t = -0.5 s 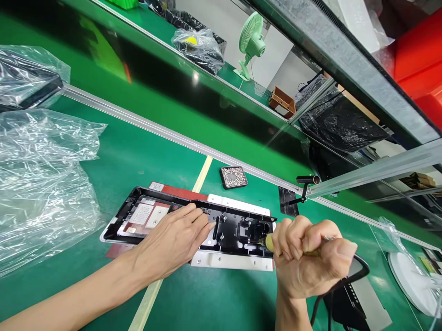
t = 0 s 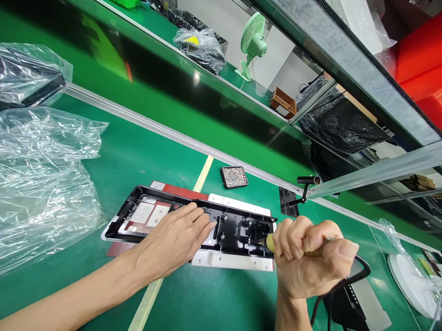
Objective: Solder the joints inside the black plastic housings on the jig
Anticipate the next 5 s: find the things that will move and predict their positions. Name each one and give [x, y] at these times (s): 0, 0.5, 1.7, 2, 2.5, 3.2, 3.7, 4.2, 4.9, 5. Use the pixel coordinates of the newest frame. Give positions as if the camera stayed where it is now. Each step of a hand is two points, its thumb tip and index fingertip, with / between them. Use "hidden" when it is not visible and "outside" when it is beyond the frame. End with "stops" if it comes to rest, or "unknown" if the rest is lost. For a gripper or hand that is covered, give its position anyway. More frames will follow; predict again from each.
right hand: [342, 233]/[312, 255] [342, 233]/[313, 255] [344, 236]/[312, 256] [342, 236]/[311, 257] [347, 235]/[309, 256] [335, 231]/[310, 254] [333, 231]/[310, 253] [338, 231]/[309, 252] stops

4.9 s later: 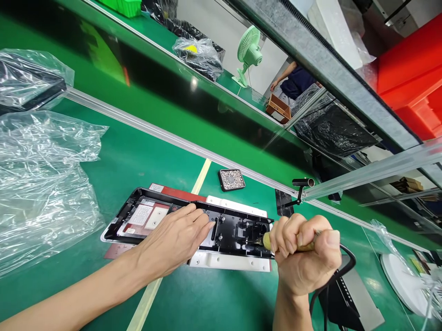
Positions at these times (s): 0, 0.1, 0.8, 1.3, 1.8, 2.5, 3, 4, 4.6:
soldering iron with yellow handle: [287, 244] [288, 244] [289, 242] [287, 241] [283, 241] [290, 245] [292, 228] [284, 219] [289, 218]
right hand: [328, 227]/[305, 248] [327, 227]/[306, 248] [329, 230]/[309, 250] [325, 225]/[306, 247] [315, 221]/[298, 243] [336, 237]/[315, 258] [339, 209]/[320, 231] [325, 198]/[301, 218] [321, 194]/[300, 216]

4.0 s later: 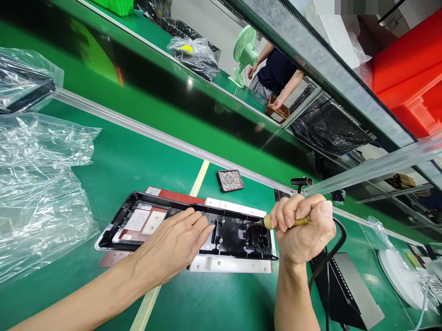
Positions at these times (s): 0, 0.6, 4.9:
left hand: [210, 228]/[201, 240] [206, 230]/[197, 239] [273, 307]/[265, 316]
right hand: [326, 199]/[303, 220] [322, 195]/[301, 217] [318, 197]/[299, 211]

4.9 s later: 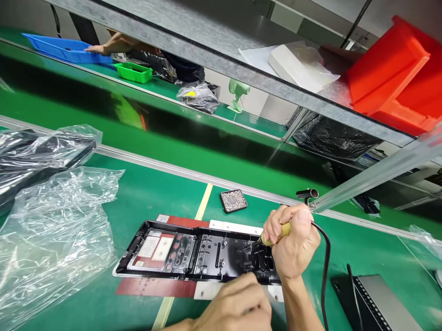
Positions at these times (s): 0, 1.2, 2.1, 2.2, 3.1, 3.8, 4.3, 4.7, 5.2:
soldering iron with yellow handle: [279, 233] [288, 227] [284, 228] stops
left hand: outside [298, 226]/[316, 206] [295, 223]/[310, 215] stops
right hand: [300, 210]/[286, 226] [316, 224]/[281, 231] [315, 220]/[281, 229] [314, 220]/[281, 229] [313, 218]/[280, 229] [313, 218]/[284, 231] [312, 219]/[282, 229] stops

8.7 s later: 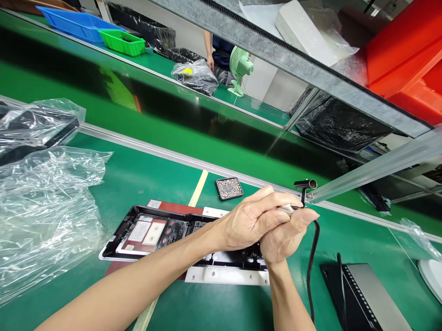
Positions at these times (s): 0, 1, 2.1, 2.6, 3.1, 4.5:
left hand: [287, 218]/[303, 206] [285, 217]/[301, 207] [286, 218]/[302, 206] [286, 221]/[303, 207] [287, 220]/[304, 207] [198, 240]/[188, 241]
right hand: [304, 209]/[280, 222] [303, 209]/[279, 222] [303, 210]/[282, 226] [306, 212]/[278, 224] [307, 210]/[274, 220] [333, 222]/[275, 220]

